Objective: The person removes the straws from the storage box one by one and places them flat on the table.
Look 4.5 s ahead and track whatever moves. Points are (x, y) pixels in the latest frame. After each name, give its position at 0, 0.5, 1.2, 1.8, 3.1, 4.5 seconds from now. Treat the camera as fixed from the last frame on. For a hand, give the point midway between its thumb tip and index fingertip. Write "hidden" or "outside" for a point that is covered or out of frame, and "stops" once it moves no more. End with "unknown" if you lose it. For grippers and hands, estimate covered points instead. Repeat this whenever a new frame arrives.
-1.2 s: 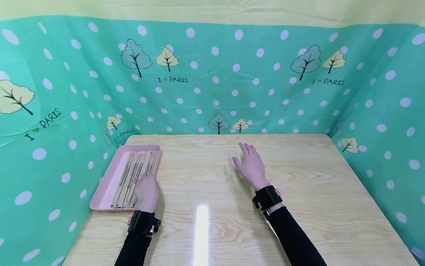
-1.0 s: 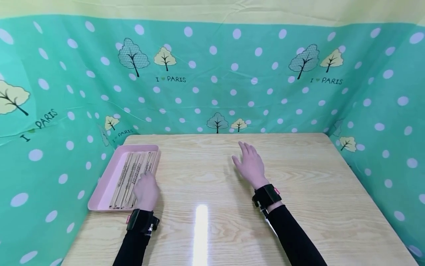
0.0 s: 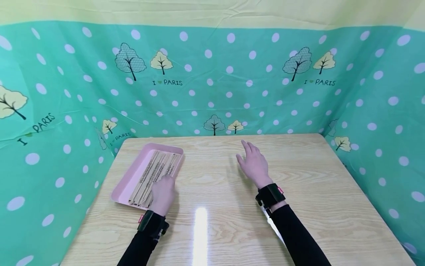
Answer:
pink plastic tray: (148, 176) (162, 175) (179, 175) (202, 177) (210, 187) (213, 192)
paper-wrapped straw: hidden hidden hidden (198, 169) (210, 178) (210, 178)
left hand: (167, 189) (178, 189) (188, 194) (200, 201) (179, 161) (185, 170)
right hand: (242, 148) (242, 151) (243, 151) (248, 154) (255, 160) (215, 175)

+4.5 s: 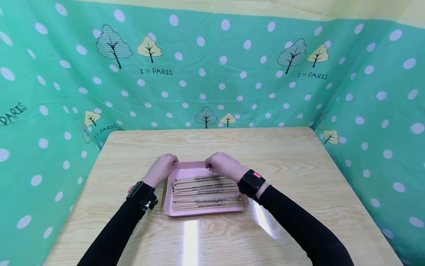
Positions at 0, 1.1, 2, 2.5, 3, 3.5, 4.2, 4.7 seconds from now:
paper-wrapped straw: (205, 177) (204, 177) (244, 166) (274, 167) stops
right hand: (208, 171) (204, 177) (245, 169) (275, 169) (274, 172) (273, 173) (268, 169) (258, 165)

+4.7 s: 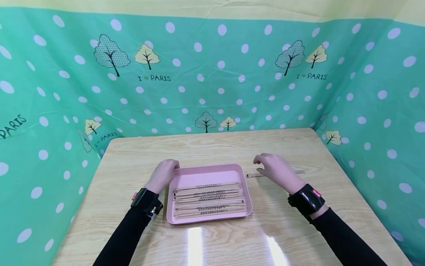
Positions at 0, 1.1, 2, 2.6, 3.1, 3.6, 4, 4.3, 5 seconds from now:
right hand: (259, 169) (204, 175) (203, 182) (204, 187) (205, 183) (203, 180) (203, 180) (206, 179) (206, 178)

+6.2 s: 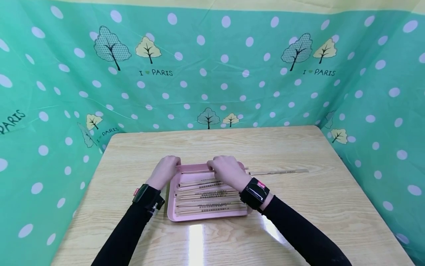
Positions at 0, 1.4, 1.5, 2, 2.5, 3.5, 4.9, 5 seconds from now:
paper-wrapped straw: (214, 171) (278, 169) (279, 170) (279, 173) stops
right hand: (215, 173) (280, 173) (282, 173) (281, 176) (280, 178) (279, 178) (233, 171) (229, 171)

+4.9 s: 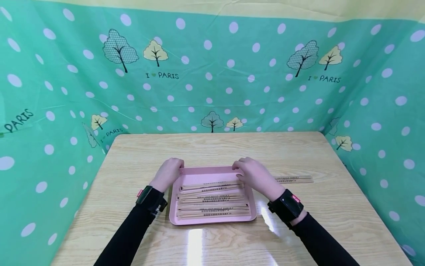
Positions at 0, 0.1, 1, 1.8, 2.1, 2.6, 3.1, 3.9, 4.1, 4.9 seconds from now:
right hand: (237, 175) (233, 175) (212, 175) (207, 183) (208, 184) (209, 185) (210, 185) (209, 186) (209, 186) (210, 182)

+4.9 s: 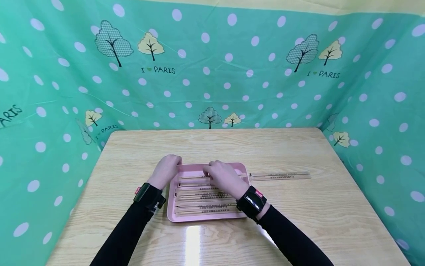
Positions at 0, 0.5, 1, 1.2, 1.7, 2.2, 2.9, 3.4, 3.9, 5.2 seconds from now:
paper-wrapped straw: (213, 177) (222, 175) (236, 176) (243, 175) (262, 175) (277, 178) (280, 180) stops
right hand: (208, 180) (220, 178) (235, 179) (242, 179) (263, 179) (277, 181) (281, 184) (280, 183) (279, 183) (282, 178)

